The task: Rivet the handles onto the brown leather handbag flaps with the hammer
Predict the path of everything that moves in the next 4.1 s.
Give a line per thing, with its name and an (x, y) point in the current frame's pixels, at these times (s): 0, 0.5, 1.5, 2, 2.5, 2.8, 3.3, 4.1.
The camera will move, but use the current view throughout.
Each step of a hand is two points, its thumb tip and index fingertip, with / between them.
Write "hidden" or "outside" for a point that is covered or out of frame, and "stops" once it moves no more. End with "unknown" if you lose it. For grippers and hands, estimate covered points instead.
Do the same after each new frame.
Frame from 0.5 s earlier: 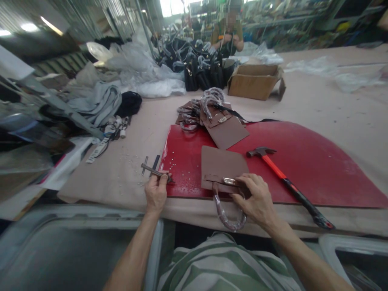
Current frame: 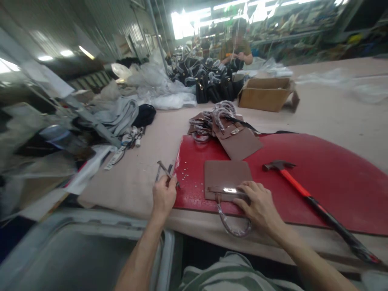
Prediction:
two-pronged metal tool: (168, 173) (147, 171) (144, 176) stops
flat black chisel: (170, 169) (170, 169) (170, 169) (170, 169) (170, 169) (169, 171) (169, 167) (220, 183)
left hand: (173, 176)/(174, 181) (146, 178)/(144, 181) (211, 194)/(215, 198) (213, 197)/(220, 198) (195, 186)/(200, 183) (168, 177)/(165, 178) (174, 173)/(168, 174) (223, 188)/(223, 183)
right hand: (235, 196)/(236, 189) (238, 192)/(236, 187) (263, 196)/(249, 198) (256, 200)/(244, 200) (248, 199)/(242, 193) stops

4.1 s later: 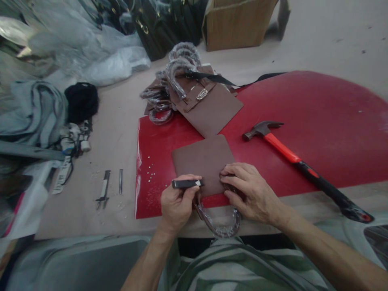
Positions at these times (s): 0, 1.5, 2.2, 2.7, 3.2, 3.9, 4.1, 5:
claw hammer with orange and black handle: (298, 162) (298, 162) (302, 163) (314, 190) hidden (241, 162) stops
flat black chisel: (186, 184) (195, 189) (199, 182) (201, 184) (202, 181) (199, 190) stops
left hand: (194, 185)/(193, 179) (201, 187)/(205, 182) (203, 186)/(207, 183) stops
right hand: (229, 190)/(221, 185) (231, 190)/(224, 185) (295, 168)/(294, 162) (297, 179)/(308, 194) (362, 258)/(362, 261) (230, 167)/(238, 165) stops

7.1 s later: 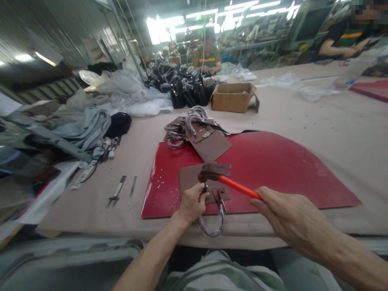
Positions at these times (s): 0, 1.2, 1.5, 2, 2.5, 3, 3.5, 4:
flat black chisel: (205, 188) (205, 186) (203, 188) (163, 177) (124, 179) (141, 185) stops
thin silver punch: (133, 186) (133, 186) (133, 186) (133, 186) (133, 186) (133, 186) (134, 180) (178, 176)
left hand: (205, 192)/(208, 191) (205, 192)/(208, 188) (206, 192)/(208, 190) (168, 179)/(166, 178) (129, 187)/(128, 191) (138, 187)/(136, 189) (135, 186)/(131, 188) (180, 176)/(177, 172)
right hand: (257, 199)/(264, 209) (251, 186)/(258, 196) (229, 187)/(228, 179) (213, 195)/(210, 184) (212, 192)/(209, 182) (211, 191)/(209, 182) (212, 194)/(209, 183) (212, 194)/(209, 183)

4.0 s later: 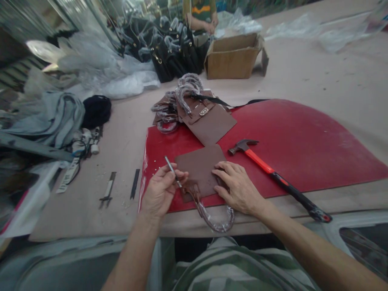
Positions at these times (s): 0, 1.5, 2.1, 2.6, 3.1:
claw hammer with orange and black handle: (272, 173) (272, 170) (279, 190) (274, 187) (277, 168)
thin silver punch: (173, 171) (205, 179) stops
left hand: (176, 172)/(172, 166) (207, 180)/(212, 182) stops
right hand: (218, 185)/(213, 173) (264, 170)/(264, 167) (260, 187)/(270, 198) (260, 189)/(267, 199) (268, 166)/(273, 174)

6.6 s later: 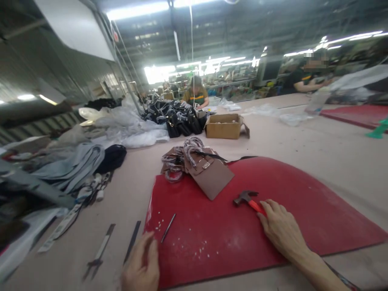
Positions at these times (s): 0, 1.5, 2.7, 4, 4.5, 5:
claw hammer with orange and black handle: (267, 217) (299, 215) (293, 214) stops
brown leather flap with handle: hidden outside outside (215, 239) (211, 243) (218, 246)
two-pronged metal tool: (101, 251) (101, 251) (101, 251) (101, 251) (101, 245) (129, 256)
black strap: (222, 159) (207, 188) (223, 170) stops
left hand: (165, 231)/(164, 224) outside/(193, 289) outside/(170, 285) (122, 235)/(123, 235) (106, 249)/(96, 259) unknown
right hand: (260, 210)/(259, 204) (278, 205)/(280, 203) unknown

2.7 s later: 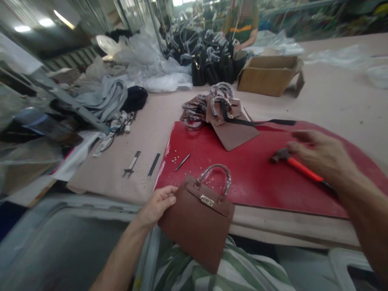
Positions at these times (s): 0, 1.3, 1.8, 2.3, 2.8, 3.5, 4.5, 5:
brown leather flap with handle: (197, 222) (223, 180) (221, 179) (227, 183) (231, 180) (231, 180) (225, 180) (223, 183)
two-pronged metal tool: (132, 164) (132, 164) (133, 159) (153, 167) (200, 184) (199, 178) (190, 180) (190, 179)
left hand: (178, 197)/(182, 194) (147, 159)/(148, 159) (137, 165)/(130, 168) unknown

